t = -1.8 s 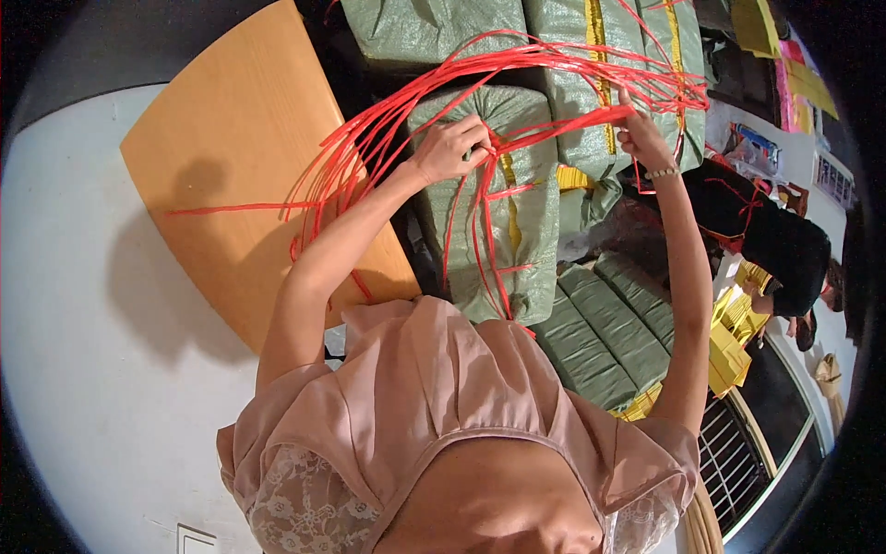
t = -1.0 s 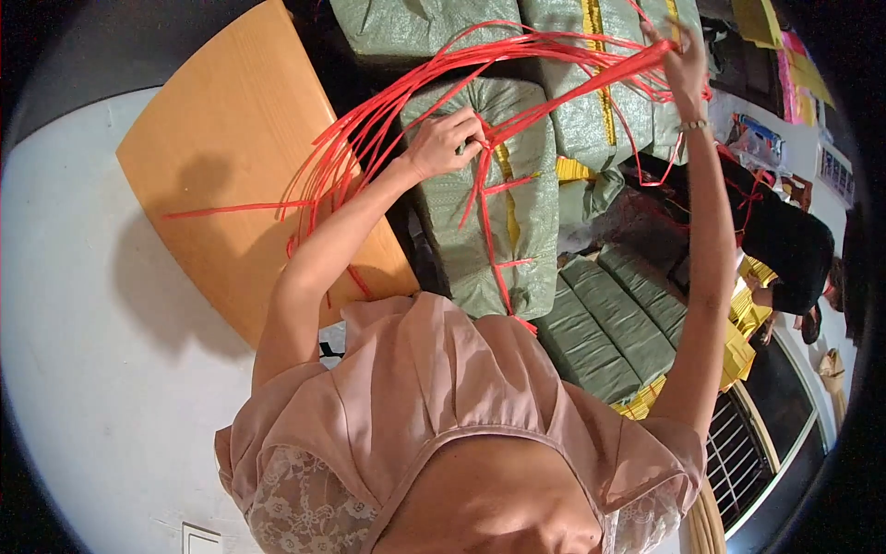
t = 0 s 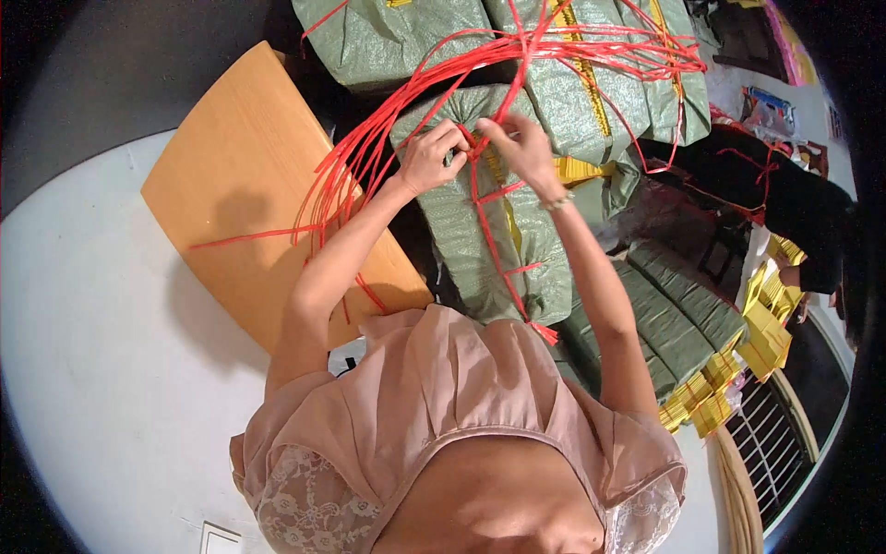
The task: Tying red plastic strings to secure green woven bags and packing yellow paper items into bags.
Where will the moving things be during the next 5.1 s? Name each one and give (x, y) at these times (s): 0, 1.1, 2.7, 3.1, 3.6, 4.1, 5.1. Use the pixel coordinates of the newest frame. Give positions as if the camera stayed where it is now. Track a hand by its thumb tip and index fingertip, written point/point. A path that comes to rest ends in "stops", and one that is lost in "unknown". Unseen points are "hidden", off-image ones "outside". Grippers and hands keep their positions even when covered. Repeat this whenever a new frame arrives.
red plastic tying string: (485, 138) (478, 144) (473, 145) (469, 135) (463, 136) (462, 146) (460, 138)
left hand: (466, 154)/(461, 149) (481, 81)/(478, 84) (460, 126)/(463, 118) (469, 138)/(463, 125) (469, 134)/(455, 125) (465, 134)/(456, 126) (465, 125)/(455, 123)
right hand: (489, 123)/(500, 121) (487, 121)/(487, 120) (486, 120)/(489, 122) (461, 118)/(463, 118) (474, 152)/(482, 145) (478, 126)/(482, 135) (484, 120)/(492, 112)

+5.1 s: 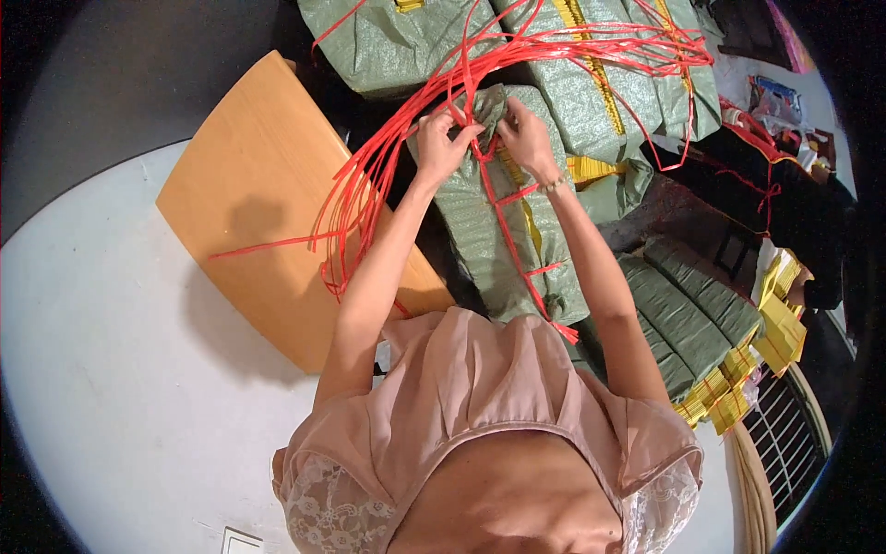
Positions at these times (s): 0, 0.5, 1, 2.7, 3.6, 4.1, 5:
red plastic tying string: (476, 141) (478, 141) (473, 142) (467, 134) (471, 108) stops
green woven bag bundle: (508, 205) (508, 205) (508, 205) (502, 197) (498, 184) (497, 198) (506, 215)
left hand: (481, 128)/(471, 127) (481, 125)/(476, 121) (469, 115)/(458, 124) (446, 82)/(453, 96) (455, 31)/(469, 49) (464, 27)/(478, 40) (454, 38)/(468, 49)
right hand: (499, 122)/(506, 114) (490, 131)/(501, 123) (494, 141)/(497, 134) (480, 119)/(491, 125) (497, 109)/(493, 128) (491, 108)/(490, 123) (517, 90)/(498, 114)

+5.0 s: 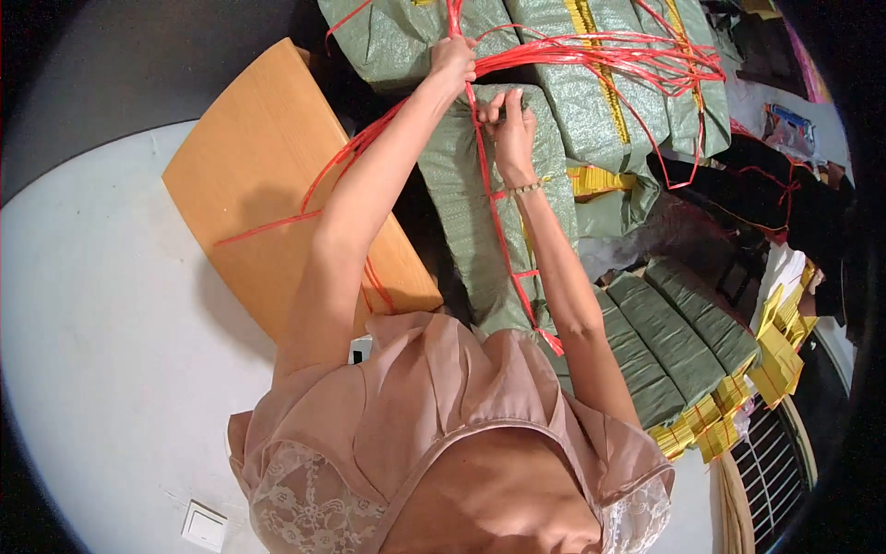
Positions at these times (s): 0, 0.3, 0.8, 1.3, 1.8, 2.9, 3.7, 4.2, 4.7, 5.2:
red plastic tying string: (473, 111) (470, 117) (473, 117) (488, 116) (488, 143) (479, 127) (454, 112) (458, 109) (476, 117) (478, 117)
green woven bag bundle: (496, 211) (504, 214) (503, 215) (504, 217) (510, 230) (499, 217) stops
left hand: (461, 36)/(474, 47) (466, 29)/(465, 36) (467, 23)/(470, 35) (478, 78)/(456, 63) (481, 112)/(468, 97) (476, 94)/(477, 105) (437, 68)/(440, 68) (442, 64)/(449, 73) (459, 58)/(466, 68) (459, 63)/(469, 73)
right hand: (516, 87)/(497, 110) (504, 99)/(493, 127) (507, 109)/(495, 130) (504, 76)/(488, 92) (491, 69)/(494, 71) (471, 147)/(494, 147) (467, 125)/(476, 123) (470, 125)/(481, 125) (488, 131)/(492, 124) (499, 131)/(502, 129)

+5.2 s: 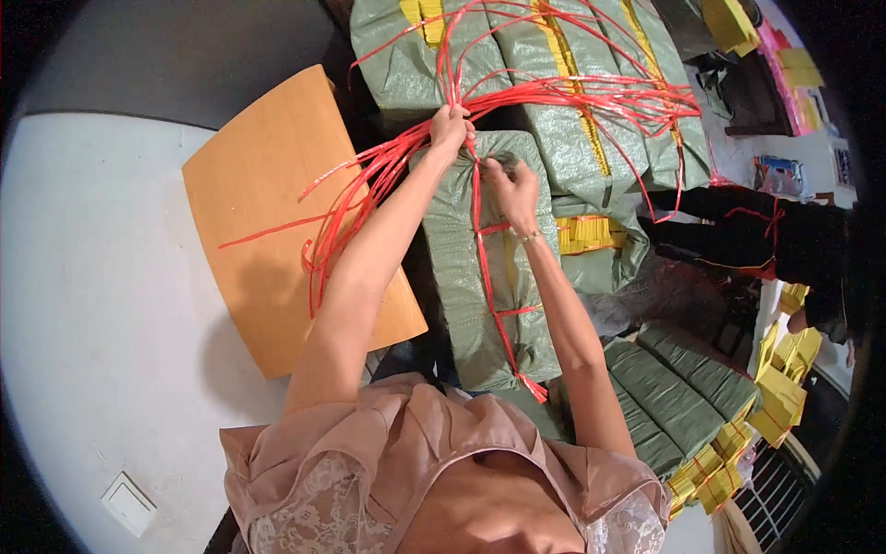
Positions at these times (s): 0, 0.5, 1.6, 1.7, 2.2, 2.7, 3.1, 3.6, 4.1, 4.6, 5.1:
red plastic tying string: (473, 157) (472, 150) (461, 157) (465, 161) (464, 167) (464, 178) (464, 177) (469, 181) (472, 191) stops
left hand: (460, 106)/(468, 115) (464, 128)/(474, 135) (386, 163)/(375, 130) (433, 160)/(430, 124) (430, 188)/(426, 193) (460, 167)/(462, 174) (464, 173)/(470, 177) (467, 186)/(467, 188) (454, 180)/(458, 179) (467, 188)/(481, 182) (475, 194)/(479, 194)
right hand: (491, 165)/(495, 165) (486, 160)/(487, 169) (474, 179)/(470, 190) (476, 175)/(467, 187) (470, 184)/(463, 187) (464, 189)/(463, 194) (464, 194)/(463, 201) (478, 207)/(485, 212) (485, 207)/(499, 223) (501, 158)/(504, 179) (525, 155)/(514, 166)

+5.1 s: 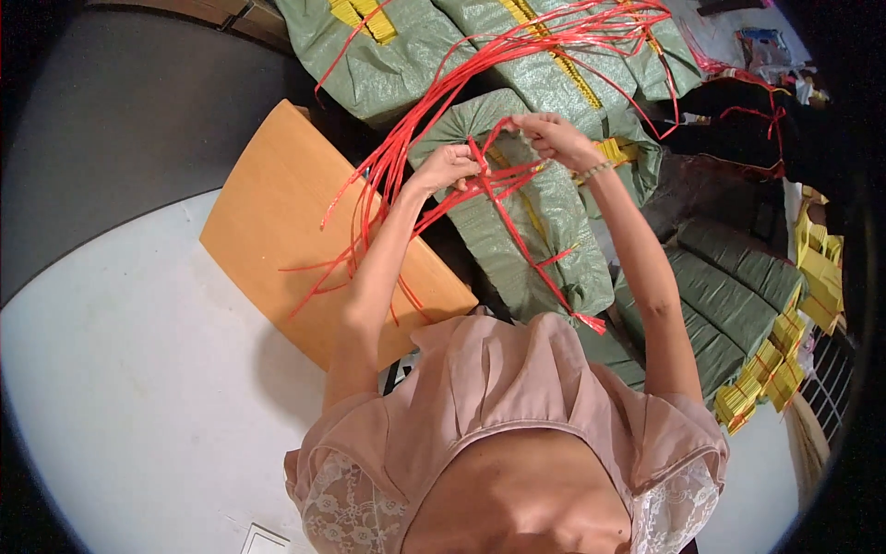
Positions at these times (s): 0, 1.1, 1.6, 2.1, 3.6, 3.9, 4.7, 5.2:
red plastic tying string: (483, 166) (477, 149) (464, 143) (465, 145) (418, 140) (462, 108) (464, 125) (458, 126)
left hand: (483, 168)/(487, 166) (452, 154)/(455, 156) (424, 112)/(426, 116) (450, 131)/(449, 133) (214, 89)/(205, 82) (370, 104)/(361, 101) (462, 114)/(459, 121) (458, 118)/(463, 117)
right hand: (517, 120)/(510, 133) (672, 268)/(680, 263) (503, 156)/(504, 133) (453, 105)/(461, 99) (428, 147)/(428, 135) (447, 80)/(453, 103) (408, 72)/(430, 97) (436, 106)/(441, 109)

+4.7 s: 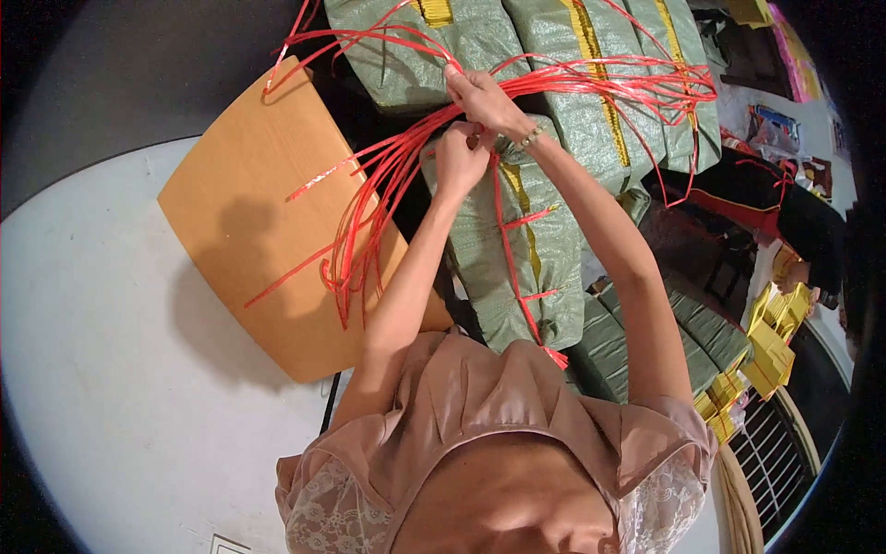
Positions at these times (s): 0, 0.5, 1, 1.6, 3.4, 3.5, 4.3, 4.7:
left hand: (493, 132)/(485, 136) (486, 134)/(490, 132) (450, 118)/(467, 119) (485, 136)/(477, 130) (435, 69)/(449, 78) (440, 63)/(453, 73) (492, 153)/(486, 153) (460, 122)/(469, 138)
right hand: (450, 68)/(464, 102) (466, 114)/(469, 118) (472, 101)/(473, 107) (481, 115)/(478, 121) (483, 112)/(478, 127) (483, 112)/(478, 127) (496, 47)/(495, 71) (474, 138)/(479, 138)

